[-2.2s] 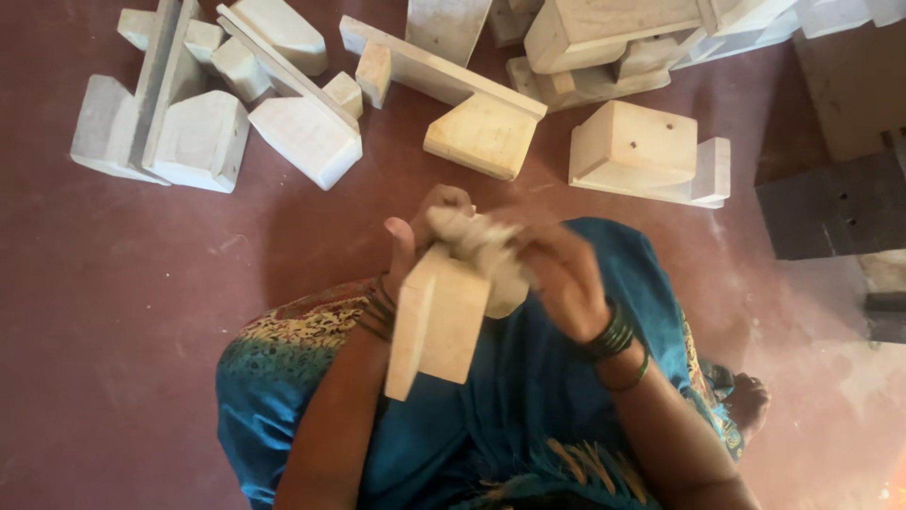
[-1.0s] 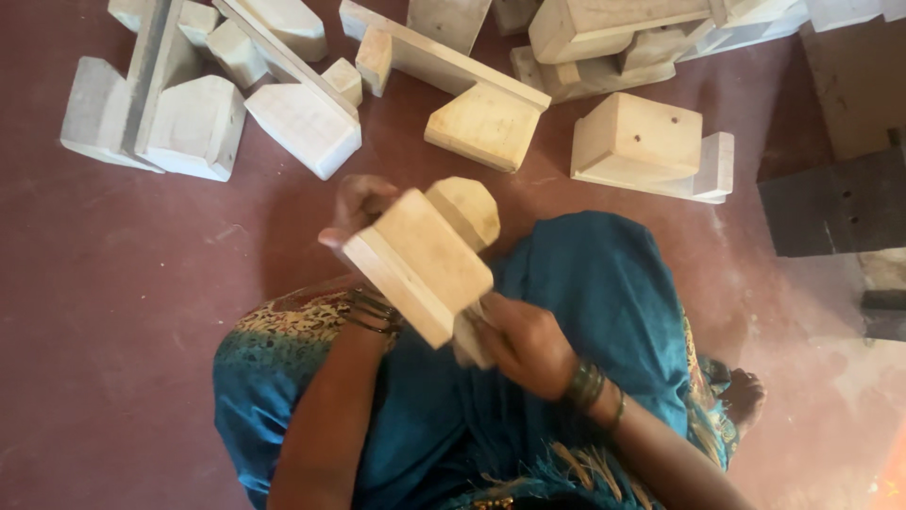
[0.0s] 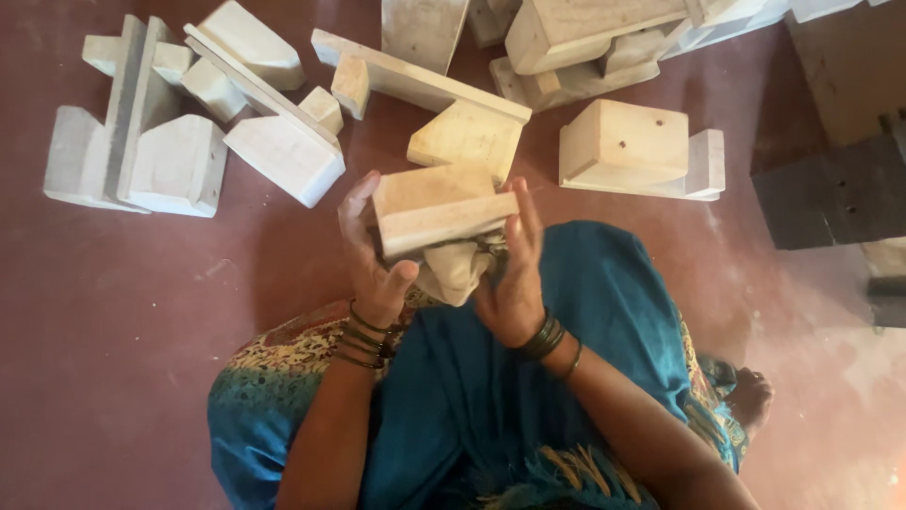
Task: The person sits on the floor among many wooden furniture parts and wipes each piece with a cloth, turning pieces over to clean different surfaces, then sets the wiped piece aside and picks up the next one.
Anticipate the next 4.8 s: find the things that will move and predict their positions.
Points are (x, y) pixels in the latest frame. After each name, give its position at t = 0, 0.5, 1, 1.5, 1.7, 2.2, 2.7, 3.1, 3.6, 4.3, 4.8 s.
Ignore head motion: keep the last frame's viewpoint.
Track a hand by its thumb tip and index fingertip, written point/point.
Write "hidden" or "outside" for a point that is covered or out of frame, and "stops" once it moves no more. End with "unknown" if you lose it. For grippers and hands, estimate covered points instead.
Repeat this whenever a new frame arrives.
wooden board with two attached blocks: (442, 210) (443, 213) (392, 188) (380, 178) (410, 224) (439, 208) (347, 192) (323, 194) (347, 213) (305, 231) (266, 248)
crumpled beige cloth: (456, 272) (426, 278) (408, 233) (420, 236) (379, 182) (558, 109) (453, 213) (455, 227) (448, 237) (450, 212) (442, 224)
left hand: (412, 271)/(370, 179) (418, 228)/(394, 178) (369, 208)/(345, 163) (360, 203)/(330, 167) (395, 221)/(386, 184) (417, 221)/(394, 182) (306, 204)/(255, 169) (279, 205)/(214, 181) (426, 243)/(291, 246) (285, 244)/(265, 230) (233, 282)/(236, 219)
right hand: (480, 256)/(508, 216) (441, 282)/(433, 273) (421, 252)/(408, 247) (471, 246)/(445, 234) (431, 204)/(402, 194) (568, 186)/(564, 142) (470, 239)/(460, 231) (463, 243)/(458, 230) (422, 267)/(425, 225) (451, 258)/(449, 221) (462, 258)/(449, 233)

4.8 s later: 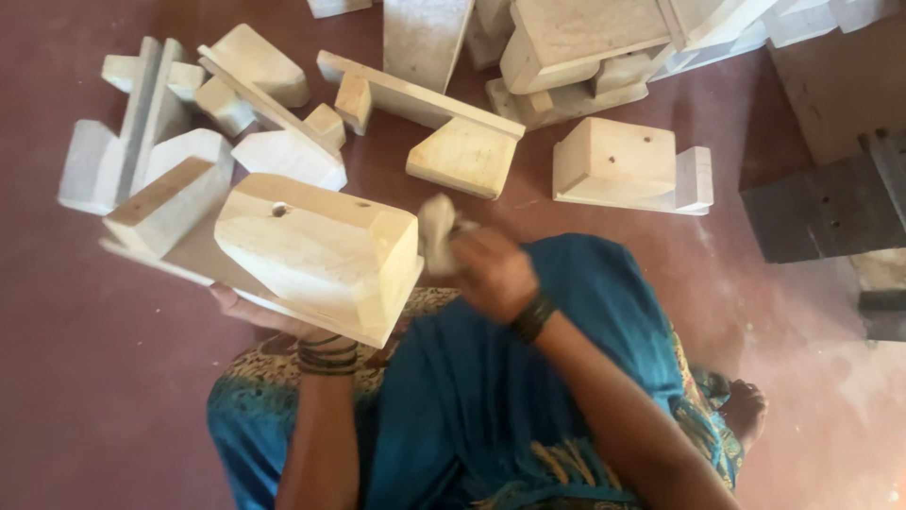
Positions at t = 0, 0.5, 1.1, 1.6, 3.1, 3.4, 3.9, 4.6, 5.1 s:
wooden board with two attached blocks: (269, 255) (267, 246) (302, 255) (345, 245) (284, 223) (291, 212) (384, 212) (396, 247) (404, 245)
crumpled beige cloth: (439, 234) (431, 314) (428, 280) (456, 270) (380, 336) (368, 306) (305, 323) (377, 261) (298, 281)
left hand: (236, 286)/(241, 227) (263, 290)/(317, 217) (260, 274)/(306, 187) (277, 280)/(339, 191) (268, 270)/(262, 206) (266, 261)/(309, 173) (328, 273)/(413, 205) (320, 265)/(404, 196) (341, 277)/(426, 215)
right hand: (458, 267)/(445, 242) (428, 328)/(429, 301) (440, 293)/(427, 258) (486, 319)/(475, 295) (393, 389)/(352, 378) (384, 353)/(343, 332) (349, 373)/(334, 322) (458, 267)/(415, 271) (376, 309)/(321, 296)

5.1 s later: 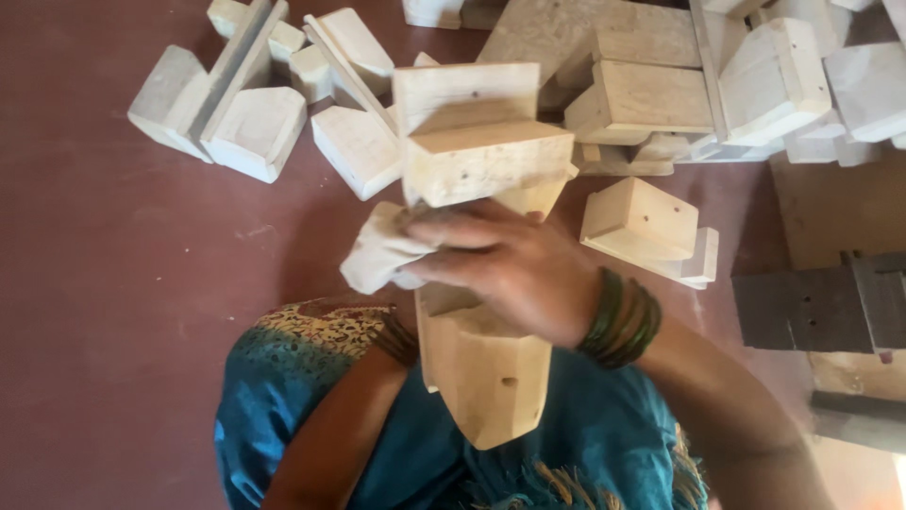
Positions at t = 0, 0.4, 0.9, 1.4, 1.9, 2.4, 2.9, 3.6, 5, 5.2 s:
wooden board with two attached blocks: (478, 241) (487, 243) (475, 250) (472, 255) (473, 264) (520, 258) (523, 269) (385, 213) (333, 216) (337, 222)
crumpled beige cloth: (385, 248) (411, 237) (522, 204) (596, 215) (547, 268) (479, 296) (524, 310) (507, 292) (498, 305) (540, 273)
left hand: (413, 257)/(504, 220) (403, 252)/(493, 210) (398, 250)/(500, 211) (406, 266)/(497, 215) (417, 269)/(491, 234) (465, 284)/(519, 261) (471, 306)/(535, 265) (335, 237)/(419, 169) (282, 219)/(346, 175) (327, 206)/(374, 161)
right hand: (447, 292)/(405, 266) (477, 258)/(427, 239) (543, 236)/(541, 184) (619, 269)/(592, 224) (573, 278)/(562, 294) (524, 315)/(477, 320) (548, 284)/(518, 310) (515, 312)/(508, 313) (526, 316)/(517, 295) (564, 310)/(560, 266)

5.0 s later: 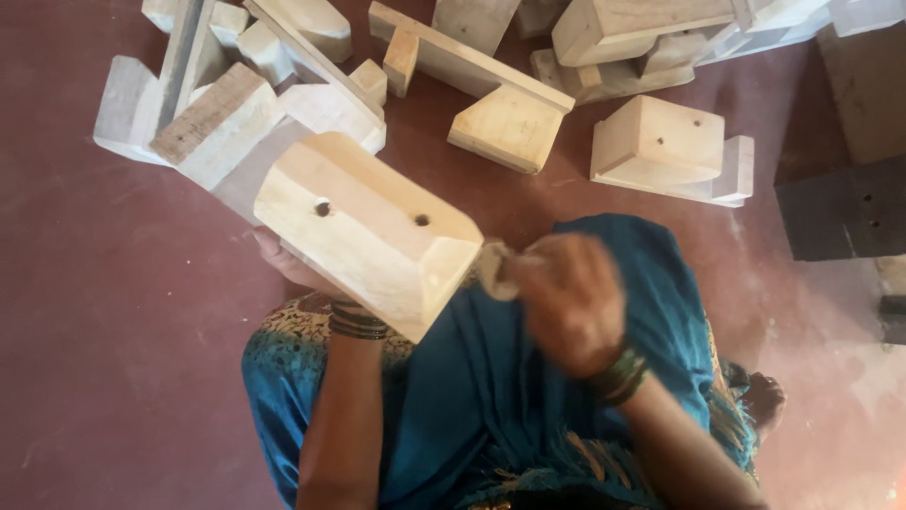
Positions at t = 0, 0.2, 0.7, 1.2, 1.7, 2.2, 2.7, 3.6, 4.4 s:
wooden board with two attached blocks: (311, 205) (317, 210) (290, 210) (297, 220) (335, 218) (396, 235) (421, 230) (434, 227) (384, 202)
crumpled beige cloth: (495, 269) (531, 230) (501, 341) (421, 265) (539, 177) (426, 168) (632, 82) (562, 159) (471, 187)
left hand: (262, 218)/(313, 160) (303, 197)/(342, 139) (235, 240)/(314, 146) (250, 248)/(350, 162) (272, 245)/(390, 160) (316, 248)/(437, 164) (367, 259)/(480, 176) (393, 257)/(455, 187) (336, 239)/(386, 164)
right hand: (528, 275)/(513, 257) (564, 265)/(550, 220) (526, 342)/(486, 318) (445, 296)/(414, 277) (556, 215)/(536, 155) (435, 210)/(415, 167) (651, 116)/(656, 39) (620, 153)/(588, 101) (515, 255)/(502, 221)

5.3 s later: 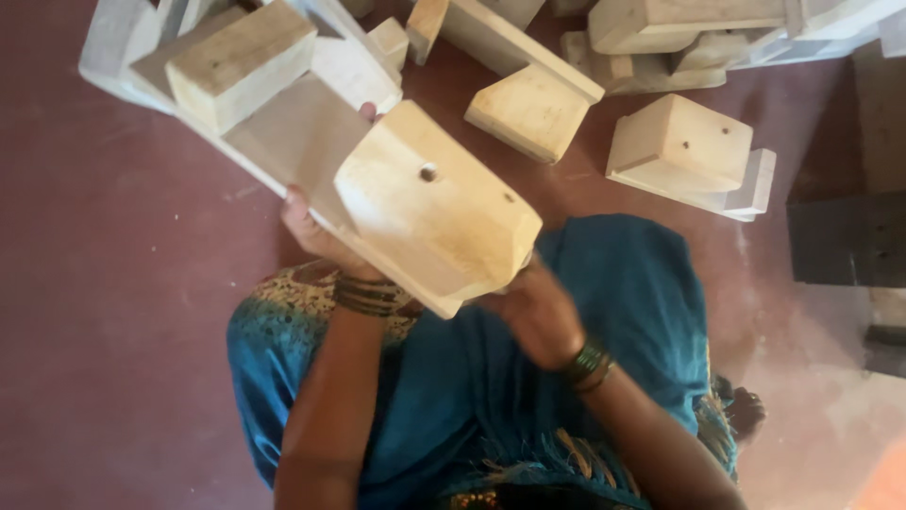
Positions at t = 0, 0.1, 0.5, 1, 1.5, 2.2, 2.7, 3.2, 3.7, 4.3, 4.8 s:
wooden board with two attached blocks: (340, 163) (332, 161) (359, 160) (452, 200) (634, 97) (392, 140) (386, 155) (359, 162) (369, 125) (392, 119) (347, 104)
crumpled beige cloth: (500, 210) (500, 212) (504, 225) (539, 295) (593, 226) (481, 292) (503, 57) (367, 7) (444, 85) (572, 223) (530, 211)
left hand: (295, 196)/(342, 117) (288, 197)/(330, 116) (291, 176)/(364, 87) (392, 181)/(401, 151) (579, 240)/(539, 130) (387, 237)/(445, 204) (377, 215)/(442, 182) (360, 227)/(423, 195) (354, 214)/(408, 176) (353, 190)/(403, 140) (332, 185)/(381, 138)
right hand: (528, 266)/(504, 236) (514, 280)/(490, 244) (516, 282)/(469, 257) (519, 344)/(478, 285) (542, 258)/(550, 210) (470, 388)/(436, 336) (456, 136)/(445, 47) (297, 151)/(231, 45) (397, 119)/(400, 20) (560, 267)/(580, 201) (539, 238)/(533, 197)

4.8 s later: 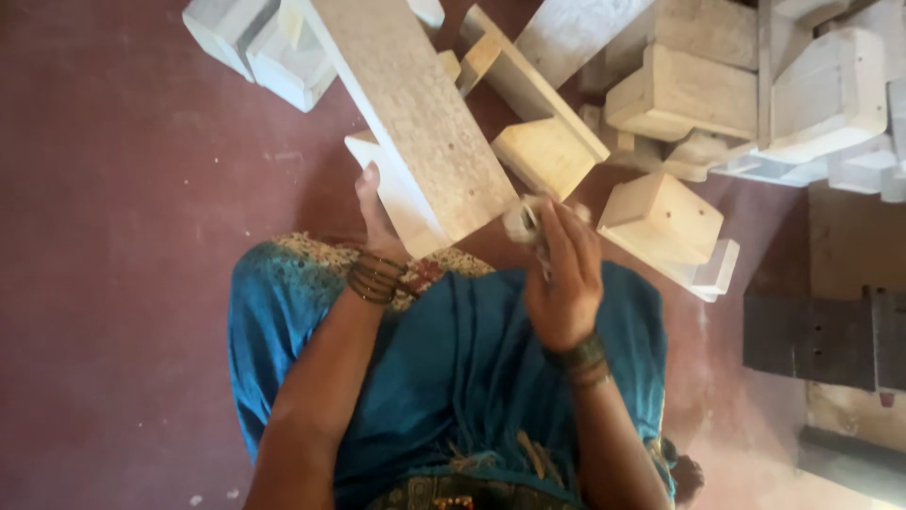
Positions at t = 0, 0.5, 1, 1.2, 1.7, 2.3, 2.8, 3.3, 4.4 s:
wooden board with two attached blocks: (396, 106) (346, 96) (356, 117) (363, 110) (373, 118) (414, 116) (470, 176) (466, 167) (414, 127)
crumpled beige cloth: (535, 224) (459, 239) (451, 246) (463, 258) (474, 263) (531, 229) (532, 227) (526, 211) (501, 224)
left hand: (365, 168)/(415, 144) (342, 161)/(385, 142) (331, 182)/(375, 150) (343, 185)/(389, 159) (350, 189)/(400, 170) (394, 210)/(445, 191) (432, 261)/(460, 218) (427, 251)/(452, 213) (386, 224)/(437, 195)
right hand: (537, 251)/(542, 210) (457, 274)/(441, 248) (467, 257)/(464, 240) (478, 260)/(470, 245) (473, 272)/(479, 255) (485, 275)/(488, 227) (539, 217)/(533, 192) (527, 224)/(531, 191) (514, 239)/(491, 234)

